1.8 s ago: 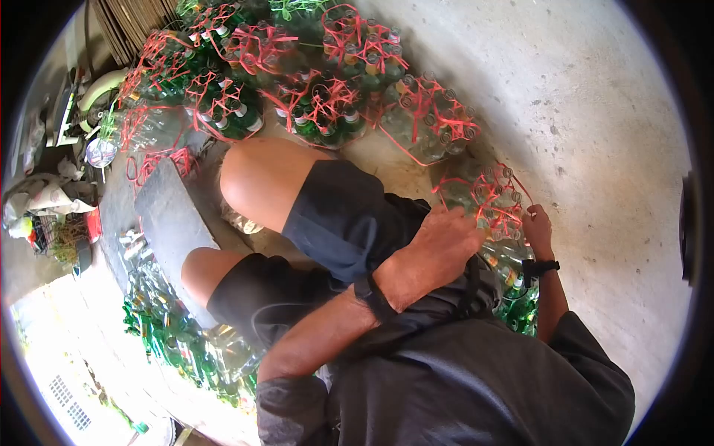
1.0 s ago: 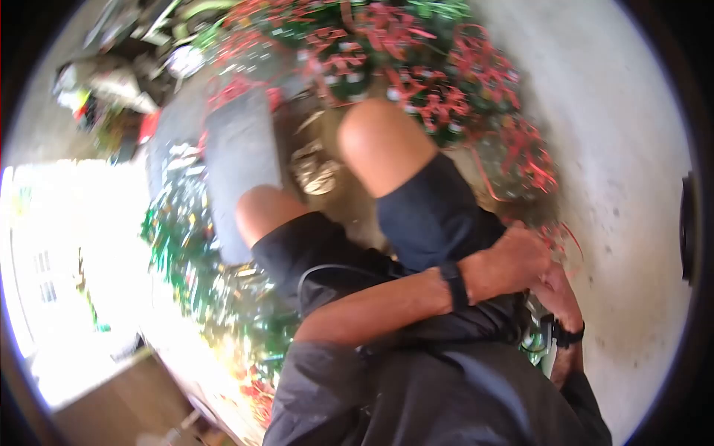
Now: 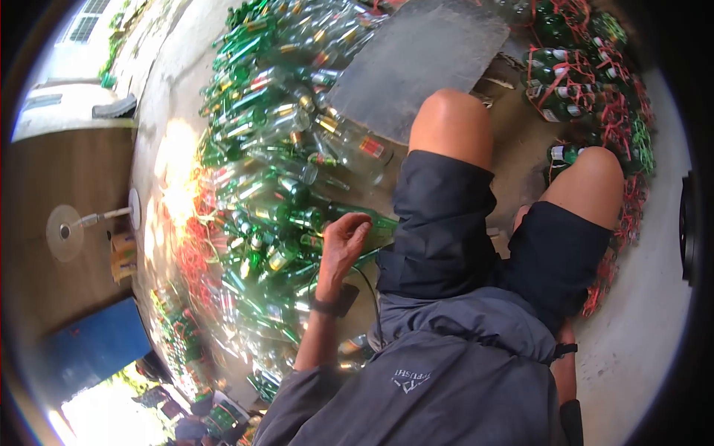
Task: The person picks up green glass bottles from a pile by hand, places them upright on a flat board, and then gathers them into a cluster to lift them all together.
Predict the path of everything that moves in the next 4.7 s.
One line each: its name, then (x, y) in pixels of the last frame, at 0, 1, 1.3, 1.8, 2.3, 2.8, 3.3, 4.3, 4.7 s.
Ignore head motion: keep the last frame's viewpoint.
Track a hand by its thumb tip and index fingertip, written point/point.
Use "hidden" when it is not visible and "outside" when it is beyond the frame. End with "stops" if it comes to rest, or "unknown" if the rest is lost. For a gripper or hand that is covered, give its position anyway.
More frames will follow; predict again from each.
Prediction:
green glass bottle: hidden hidden hidden (346, 272) (330, 293) (307, 303) (304, 308) (414, 37) (417, 26)
left hand: (369, 224)/(371, 220) (369, 275)/(371, 273) (354, 272)/(359, 273) (332, 261)/(340, 260) (324, 282)/(330, 286) (308, 306)/(314, 314) (303, 286)/(313, 301) (408, 15)/(379, 21) outside
right hand: (554, 312)/(555, 303) (617, 161)/(610, 157) (577, 129)/(571, 116) (541, 136)/(538, 111) (533, 128)/(538, 109) (537, 132)/(547, 114) (547, 130)/(554, 115) (553, 128)/(558, 112) (554, 132)/(559, 115)

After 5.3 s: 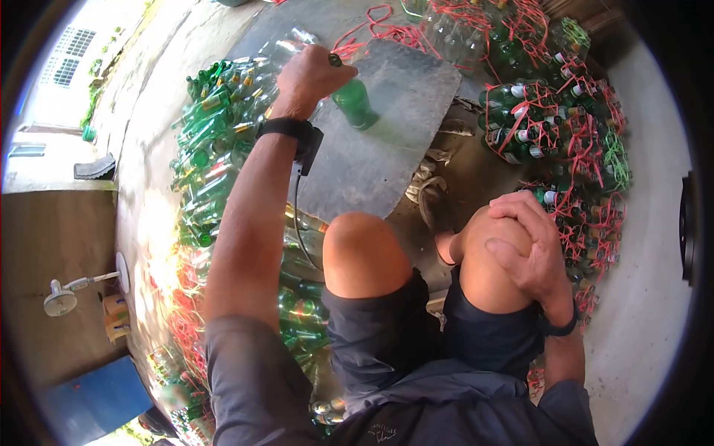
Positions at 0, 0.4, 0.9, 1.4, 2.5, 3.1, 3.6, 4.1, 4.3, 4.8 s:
green glass bottle: (319, 297) (319, 297) (319, 297) (319, 297) (322, 291) (320, 297) (299, 264) (382, 134) (390, 120) (388, 109)
left hand: (349, 74)/(330, 73) (333, 103)/(317, 98) (270, 290)/(275, 292) (312, 311)/(317, 316) (361, 294)/(364, 290) (331, 291)/(322, 280) (297, 263)/(286, 249) (379, 116)/(372, 104) (389, 101)/(381, 95) (391, 87)/(377, 82)
right hand: (494, 243)/(500, 216) (501, 240)/(498, 210) (506, 224)/(499, 199) (509, 211)/(501, 188) (502, 223)/(498, 199) (508, 230)/(500, 203) (500, 235)/(501, 209) (496, 243)/(498, 213) stops

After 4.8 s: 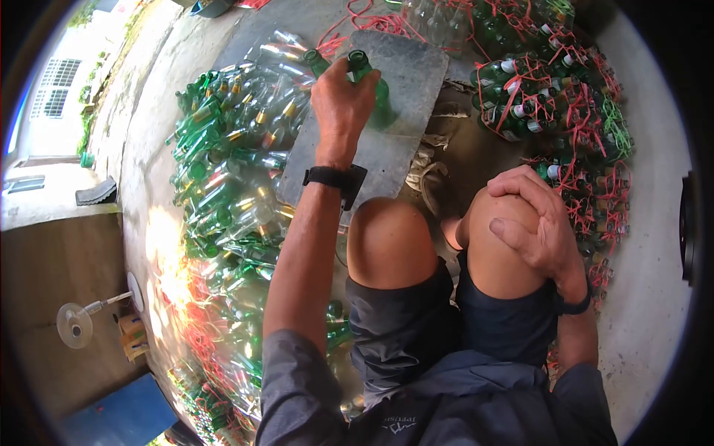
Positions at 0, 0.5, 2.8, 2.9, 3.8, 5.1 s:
green bottle with white neck label: hidden hidden (247, 300) (248, 298) (254, 325) (394, 127)
left hand: (375, 75)/(361, 72) (374, 70)/(357, 69) (251, 291)/(261, 298) (251, 287)/(260, 297) (251, 329)/(255, 318) (386, 162)/(368, 109)

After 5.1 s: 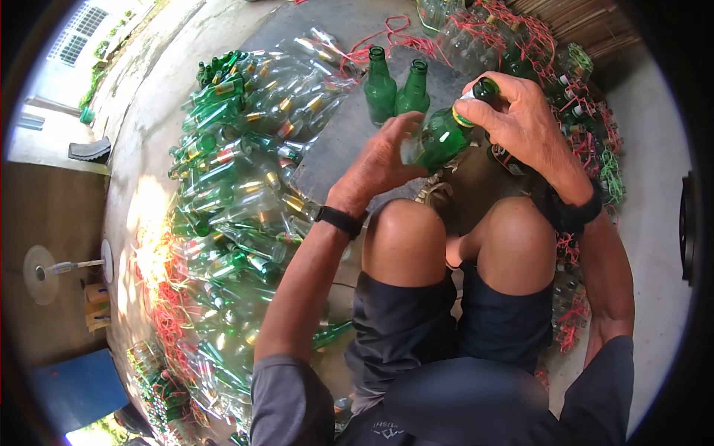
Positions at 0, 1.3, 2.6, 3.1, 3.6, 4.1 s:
green glass bottle: (380, 89) (375, 95) (362, 90) (375, 89) stops
green glass bottle: (413, 96) (411, 104) (397, 101) stops
green bottle with white neck label: (447, 132) (446, 112) (434, 112) stops
left hand: (422, 164)/(420, 113) (384, 119)/(369, 98) (381, 115)/(369, 94) (350, 168)/(339, 155) (325, 318)/(325, 315) (275, 283)/(274, 296)
right hand: (462, 103)/(478, 108) (438, 140)/(445, 106) (424, 145)/(429, 131) (449, 160)/(452, 139) (546, 165)/(537, 154) (527, 214)/(518, 190)

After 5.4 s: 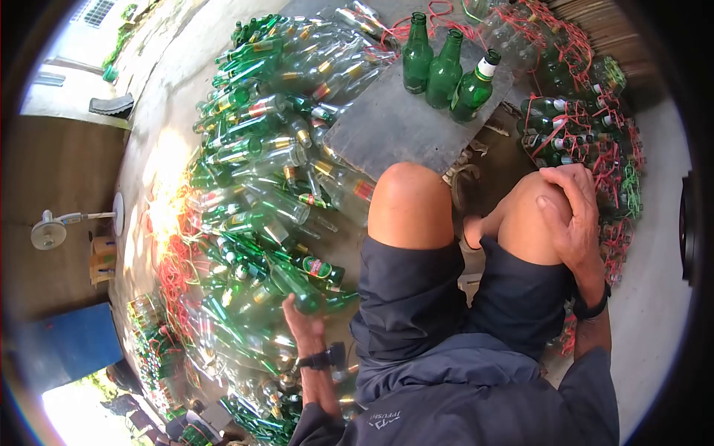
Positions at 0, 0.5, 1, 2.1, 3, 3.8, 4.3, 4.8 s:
green glass bottle: (292, 283) (320, 183) (380, 86) (397, 73) stops
green bottle with red and green label: (314, 267) (314, 267) (314, 267) (314, 267) (314, 267) (323, 264) (326, 270) (319, 241)
left hand: (289, 295)/(299, 286) (344, 201)/(325, 177) (405, 112)/(381, 89) (412, 99)/(387, 73) (331, 257)/(331, 256) (300, 254)/(298, 260) (300, 261)/(297, 263) (300, 237)/(287, 227)
right hand: (547, 201)/(549, 175) (548, 200)/(551, 175) (548, 202)/(552, 174) (543, 208)/(545, 176) (557, 194)/(551, 173) (559, 190)/(552, 169) (554, 198)/(551, 174) (554, 202)/(558, 177)

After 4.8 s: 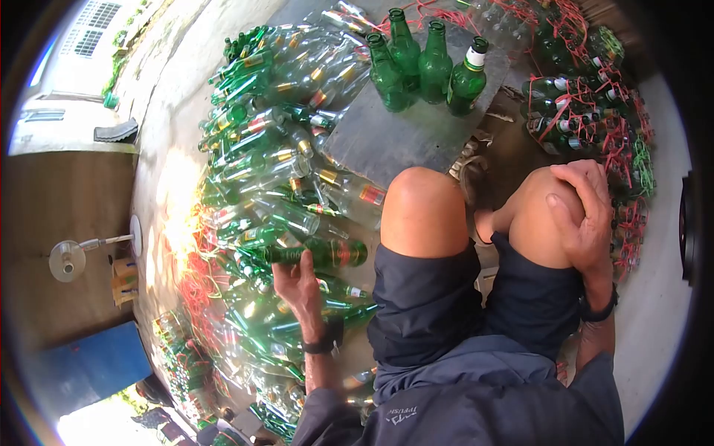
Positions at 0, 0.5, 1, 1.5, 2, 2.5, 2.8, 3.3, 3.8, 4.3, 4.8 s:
green bottle with red and green label: (326, 253) (408, 104) (419, 91) (420, 89) (424, 94) stops
green bottle with white neck label: (289, 300) (289, 300) (289, 300) (289, 300) (289, 300) (289, 300) (289, 300) (290, 298) (293, 310) (285, 277) (408, 130)
left hand: (306, 252)/(293, 243) (414, 99)/(397, 84) (428, 87)/(411, 76) (432, 89)/(412, 66) (393, 147)/(385, 138) (333, 296)/(337, 300) (279, 298)/(291, 302) (276, 295)/(285, 295) (283, 310)/(291, 308) (305, 277)/(289, 267) (429, 159)/(400, 124)
right hand: (558, 199)/(560, 171) (554, 202)/(559, 174) (554, 201)/(561, 174) (554, 204)/(560, 175) (561, 197)/(558, 172) (568, 181)/(561, 161) (567, 181)/(558, 159) (567, 180)/(561, 157) (564, 183)/(558, 162) (556, 194)/(556, 171) (555, 197)/(553, 169)

